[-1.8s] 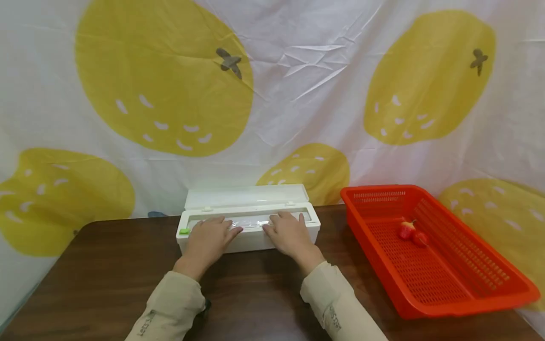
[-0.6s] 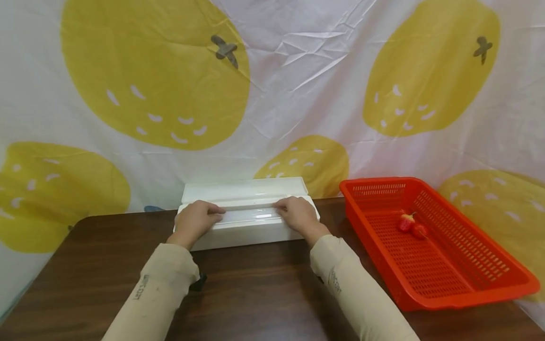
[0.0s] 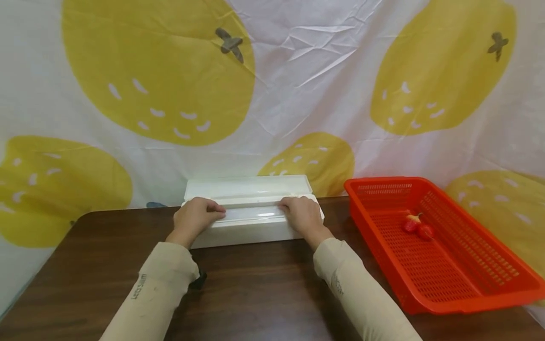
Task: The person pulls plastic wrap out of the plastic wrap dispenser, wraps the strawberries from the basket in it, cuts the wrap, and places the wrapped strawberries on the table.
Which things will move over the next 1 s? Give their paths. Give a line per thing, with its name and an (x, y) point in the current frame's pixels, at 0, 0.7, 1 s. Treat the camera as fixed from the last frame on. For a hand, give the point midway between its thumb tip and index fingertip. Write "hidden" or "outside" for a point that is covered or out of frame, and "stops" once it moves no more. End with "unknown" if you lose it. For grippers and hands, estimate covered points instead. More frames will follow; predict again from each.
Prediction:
right hand: (275, 203) (284, 203) (296, 205)

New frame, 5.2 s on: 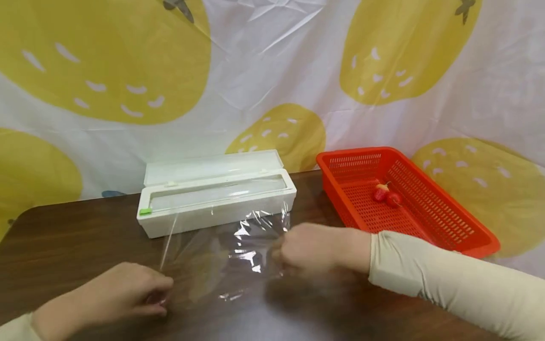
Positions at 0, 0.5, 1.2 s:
clear plastic wrap sheet: (227, 248) (230, 262) hidden
left hand: (169, 295) (173, 323) unknown
right hand: (281, 257) (287, 296) unknown

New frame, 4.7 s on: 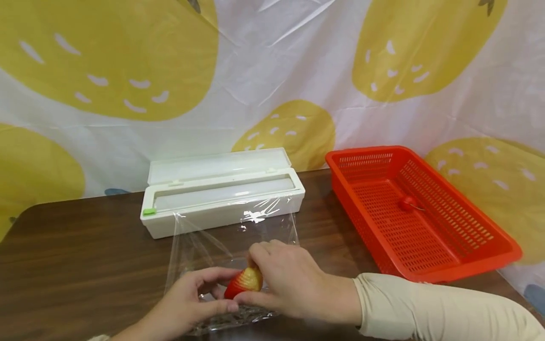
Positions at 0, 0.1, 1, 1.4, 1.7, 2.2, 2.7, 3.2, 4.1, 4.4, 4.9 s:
clear plastic wrap sheet: (234, 258) (234, 258) (234, 258) (235, 262) (236, 262) (236, 260) (237, 255) (237, 252) (238, 246) (237, 243) (238, 240)
red and yellow strawberry: hidden (244, 286) (241, 301) (243, 309) (239, 308) (242, 308) (246, 297) (248, 294) (243, 286) (244, 280) (245, 273)

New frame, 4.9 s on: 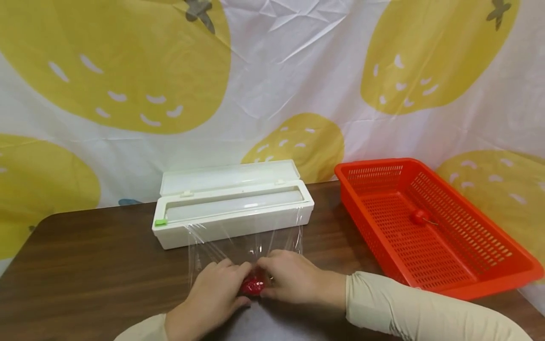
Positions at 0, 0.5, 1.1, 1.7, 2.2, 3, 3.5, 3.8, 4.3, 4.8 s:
clear plastic wrap sheet: (246, 251) (245, 248) (245, 240) (246, 235) (246, 230) (243, 227) (242, 228) (243, 231) (244, 234) (240, 239)
red and yellow strawberry: (254, 284) (252, 275) (256, 265) (249, 257) (247, 244) (245, 239) (243, 240) (244, 242) stops
left hand: (248, 282) (249, 271) (248, 258) (245, 251) (245, 245) (244, 236) (243, 239) (241, 238) (238, 244) (222, 248)
right hand: (257, 275) (254, 267) (253, 248) (254, 251) (249, 235) (247, 229) (250, 234) (252, 237) (252, 244) (256, 236)

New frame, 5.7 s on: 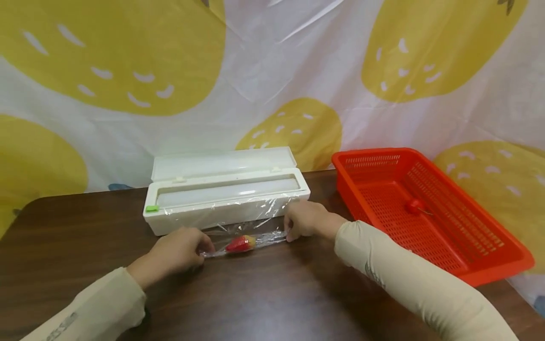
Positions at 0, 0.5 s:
left hand: (209, 252) (202, 233)

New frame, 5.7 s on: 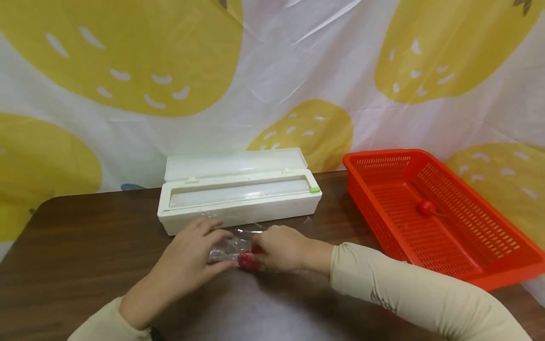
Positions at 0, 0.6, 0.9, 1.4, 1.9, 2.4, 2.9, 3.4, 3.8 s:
clear plastic wrap sheet: (244, 249) (251, 245) (248, 244) (250, 250) (245, 296) (257, 291) (258, 290) (269, 285) (266, 277)
red and yellow strawberry: (249, 260) (247, 257) (248, 251) (253, 253) (248, 292) (258, 290) (258, 290) (266, 298) (264, 283)
left hand: (232, 241) (246, 254) (245, 253) (247, 251) (249, 266) (261, 275) (262, 268) (270, 282) (269, 272)
right hand: (253, 250) (251, 255) (250, 250) (249, 247) (235, 278) (262, 230) (258, 229) (265, 227) (260, 209)

